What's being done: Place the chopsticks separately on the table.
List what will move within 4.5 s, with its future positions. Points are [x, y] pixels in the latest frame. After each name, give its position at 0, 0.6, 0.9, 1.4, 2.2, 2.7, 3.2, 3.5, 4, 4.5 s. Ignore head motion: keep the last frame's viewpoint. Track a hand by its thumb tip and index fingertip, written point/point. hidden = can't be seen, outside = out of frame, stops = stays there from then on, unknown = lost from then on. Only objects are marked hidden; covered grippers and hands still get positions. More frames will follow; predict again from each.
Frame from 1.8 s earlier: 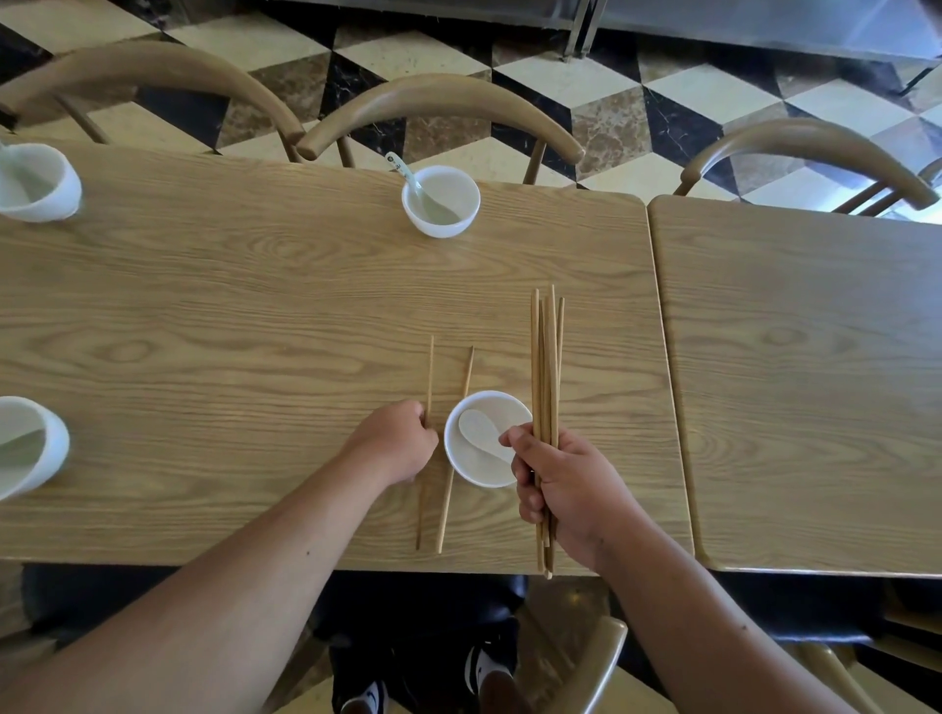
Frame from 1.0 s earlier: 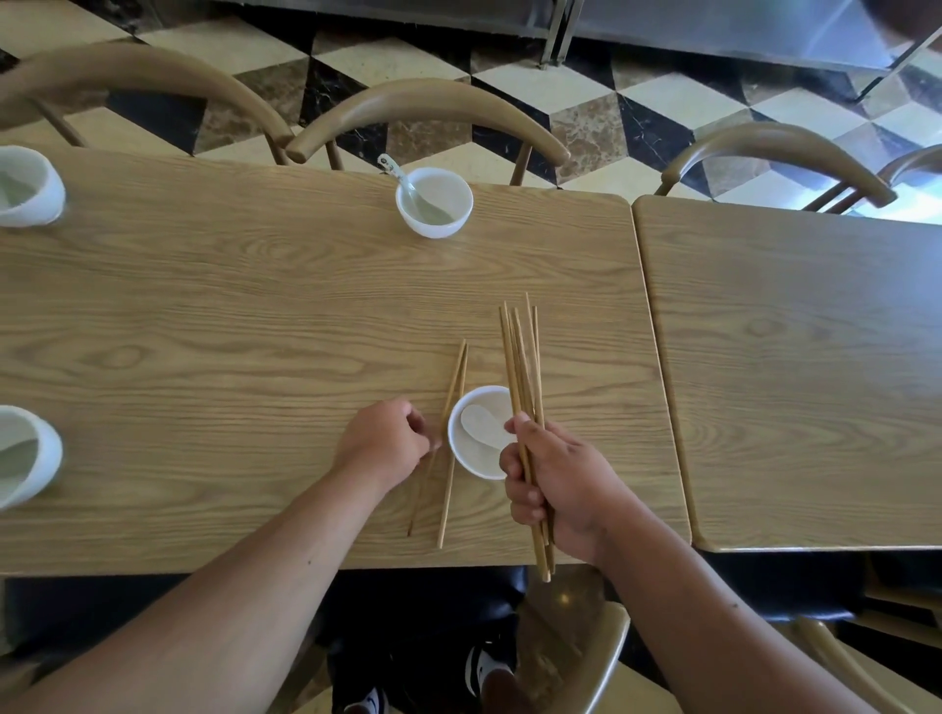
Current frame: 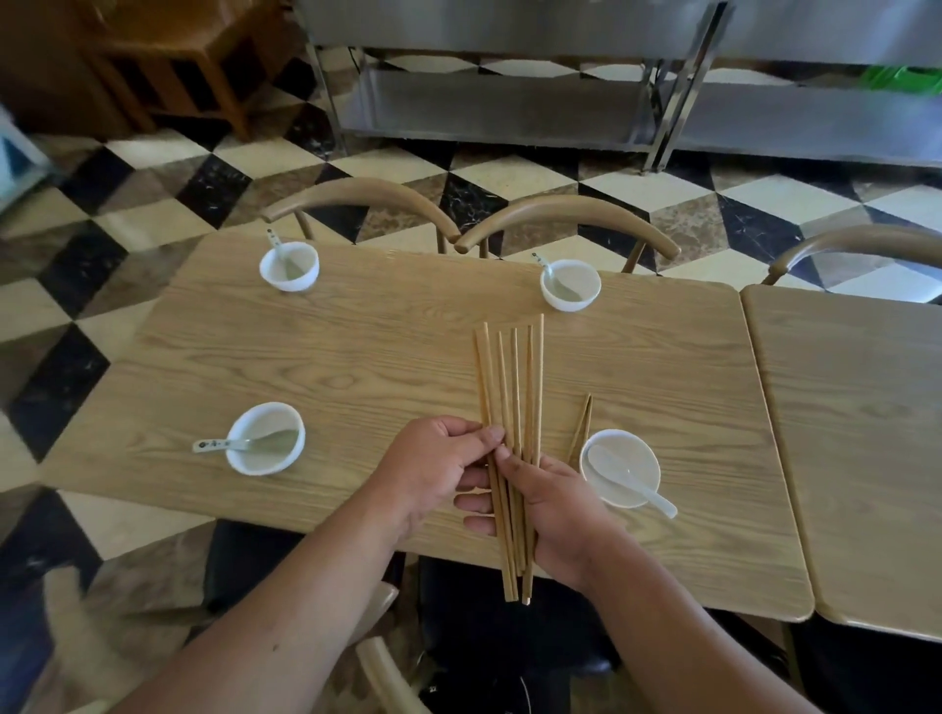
bundle of wooden chopsticks: [512, 456] [431, 444] [265, 456] [196, 457] [178, 455] [152, 467] [185, 499] [176, 496] [169, 466] [204, 466]
pair of wooden chopsticks: hidden [397, 400] [261, 437] [145, 429] [151, 423] [173, 405] [217, 434] [225, 429] [237, 433] [263, 440]
left hand: [502, 429]/[508, 445] [389, 418]/[398, 422] [240, 449]/[242, 444] [106, 412]/[123, 412] [151, 402]/[157, 412] [173, 384]/[175, 397] [221, 418]/[210, 429] [228, 425]/[211, 433] [240, 423]/[216, 430] [241, 432]/[237, 433]
right hand: [494, 452]/[462, 466] [396, 404]/[386, 446] [240, 428]/[238, 457] [152, 463]/[160, 465] [129, 463]/[139, 482] [123, 461]/[119, 477] [169, 490]/[151, 511] [160, 479]/[162, 493] [150, 456]/[145, 475] [189, 451]/[183, 466]

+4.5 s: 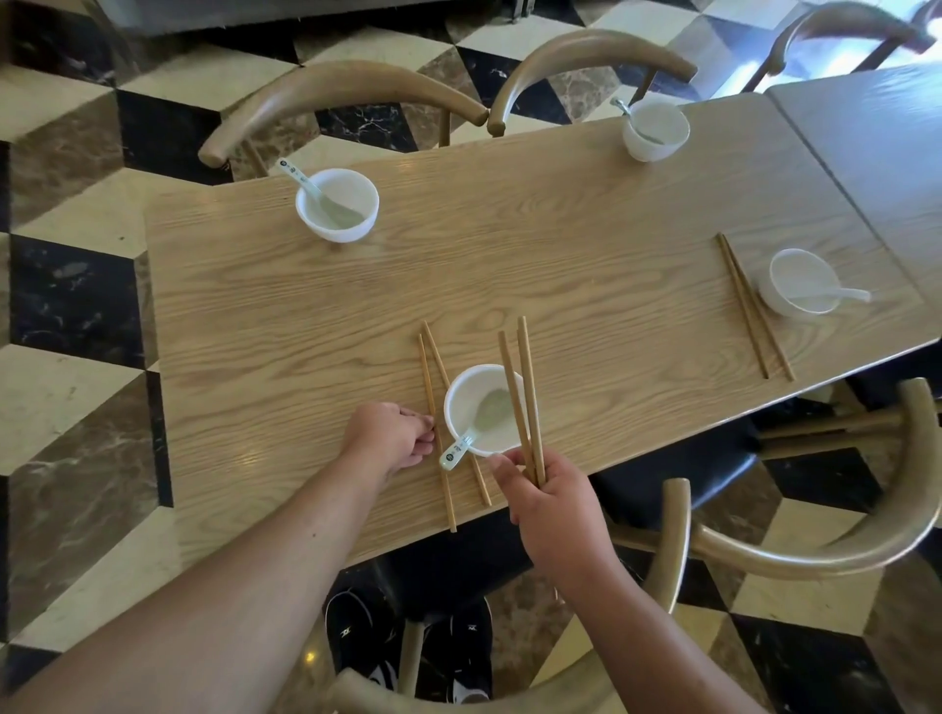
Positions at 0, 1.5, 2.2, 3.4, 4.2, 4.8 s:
bundle of wooden chopsticks: [534, 456] outside outside [159, 211] [283, 270] [249, 241]
pair of wooden chopsticks: hidden hidden outside [211, 198] [307, 253] [307, 261]
left hand: [430, 422]/[425, 426] outside outside [183, 101]/[184, 108] [284, 184]/[286, 178] [290, 146]/[290, 134]
right hand: [498, 452]/[498, 473] outside outside [195, 195]/[198, 190] [309, 254]/[286, 248] [271, 244]/[258, 228]

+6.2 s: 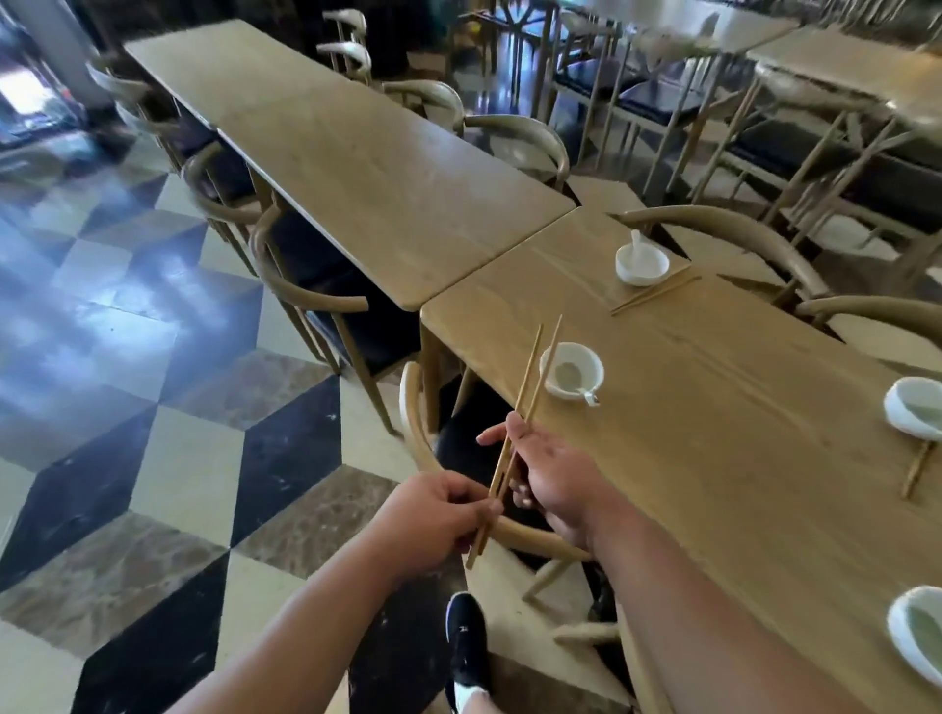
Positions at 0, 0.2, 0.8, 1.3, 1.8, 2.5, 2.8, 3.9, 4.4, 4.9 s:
bundle of wooden chopsticks: [512, 443] [504, 333] [539, 256] [504, 246] [517, 318] [536, 322] [545, 326] [554, 341] [545, 335] [540, 328]
left hand: [499, 507]/[502, 514] [474, 379]/[474, 387] [526, 291]/[526, 306] [487, 292]/[486, 299] [496, 347]/[494, 358] [520, 363]/[516, 357] [526, 366]/[523, 363] [536, 366]/[532, 356] [528, 359]/[525, 351] [513, 381]/[532, 345]
right hand: [517, 413]/[484, 445] [537, 330]/[516, 349] [553, 276]/[561, 241] [497, 273]/[485, 283] [505, 337]/[497, 348] [517, 342]/[527, 348] [516, 344]/[520, 348] [610, 363]/[626, 367] [600, 375]/[599, 367] [606, 374]/[605, 365]

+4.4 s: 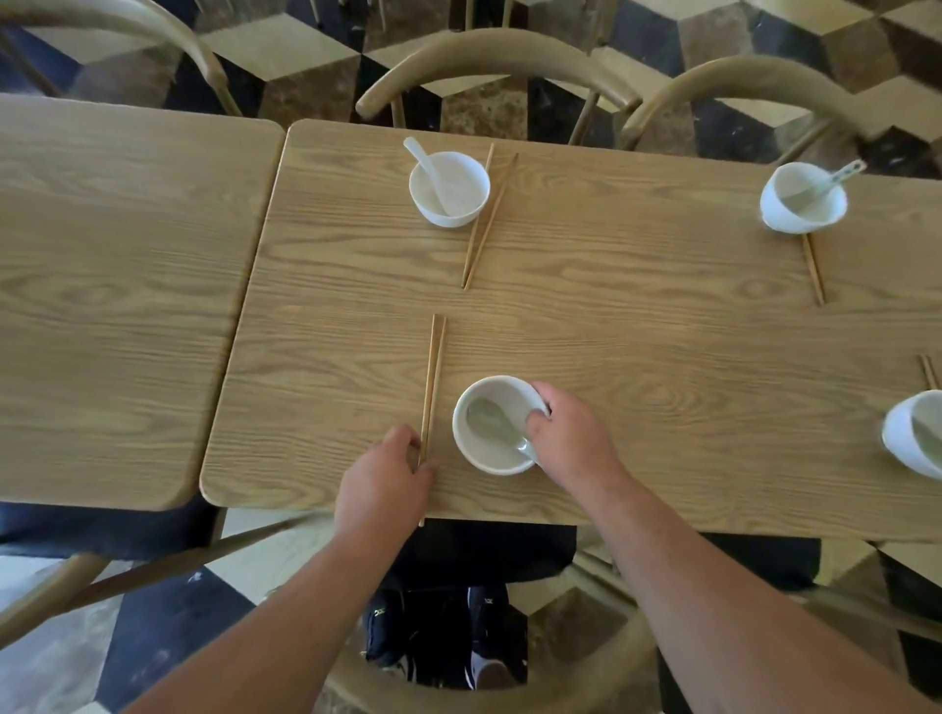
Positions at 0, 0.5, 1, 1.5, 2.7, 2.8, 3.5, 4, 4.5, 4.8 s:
pair of wooden chopsticks: [932, 378] [932, 378] [932, 378] [932, 378] [932, 378] [932, 378] [932, 378] [932, 378] outside outside
white bowl with pale green spoon: [500, 424] [504, 416] [505, 417] [509, 415] [504, 412] [504, 411] [481, 405] stops
left hand: [428, 455]/[413, 442] [442, 516]/[417, 432] [438, 517]/[428, 435] [416, 453]/[407, 424] [424, 377]/[411, 368] [427, 377]/[411, 367] [804, 409]/[795, 430] outside [923, 510]/[932, 523] [914, 497]/[920, 509]
right hand: [535, 414]/[518, 394] [543, 410]/[525, 388] [544, 412]/[524, 390] [552, 415]/[535, 394] [550, 416]/[533, 388] [549, 415]/[535, 386] [911, 525]/[887, 528] outside outside outside

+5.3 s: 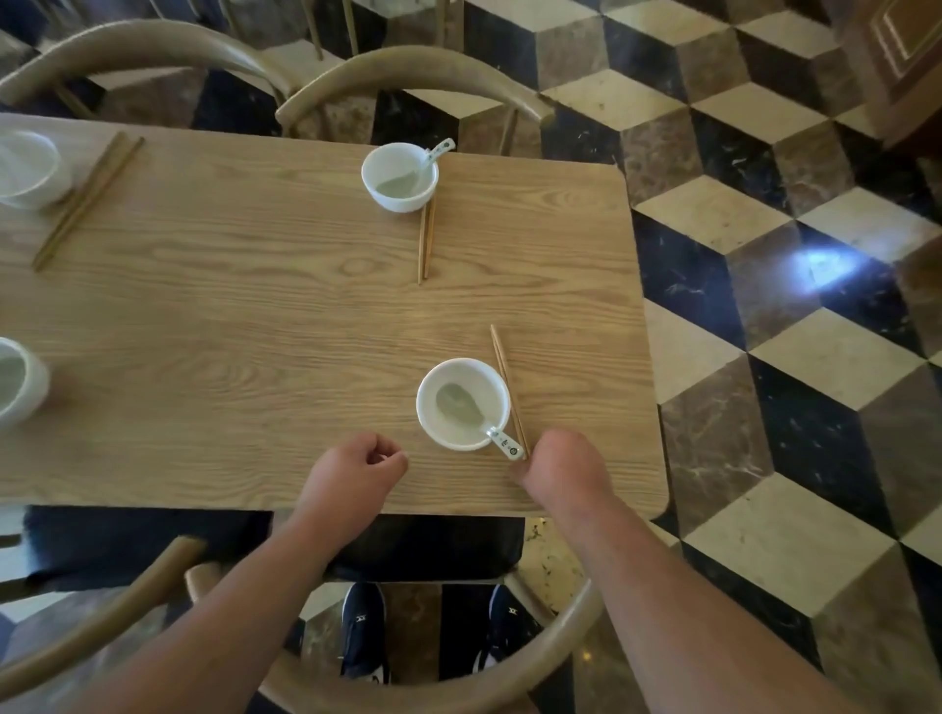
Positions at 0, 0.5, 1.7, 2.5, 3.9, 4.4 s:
pair of wooden chopsticks: [512, 400] [515, 398] [360, 376] [399, 339] [400, 407] [398, 400]
left hand: [404, 454]/[399, 464] [501, 404]/[490, 413] [341, 334]/[376, 383] [319, 354]/[343, 397] [385, 448]/[369, 463] [377, 450]/[372, 446]
right hand: [514, 467]/[537, 471] [522, 463]/[537, 467] [411, 302]/[410, 302] [416, 281]/[392, 280] [432, 345]/[418, 354] [414, 341]/[419, 350]

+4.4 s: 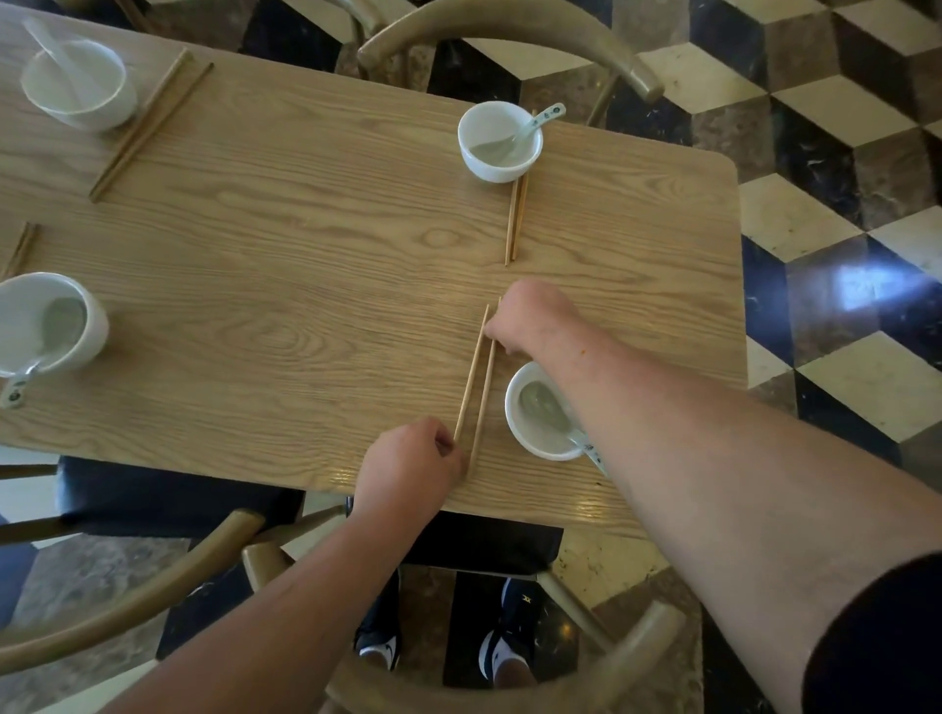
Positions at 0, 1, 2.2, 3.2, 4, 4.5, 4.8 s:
pair of wooden chopsticks: [475, 392] [472, 390] [462, 396] [453, 396] stops
left hand: [454, 445]/[447, 439] [483, 403]/[452, 384] [465, 408]/[452, 397] [462, 372]/[442, 363] outside/[922, 201] outside outside
right hand: [501, 330]/[506, 340] [545, 379]/[550, 350] [587, 408]/[581, 397] [647, 401]/[647, 381] outside outside outside

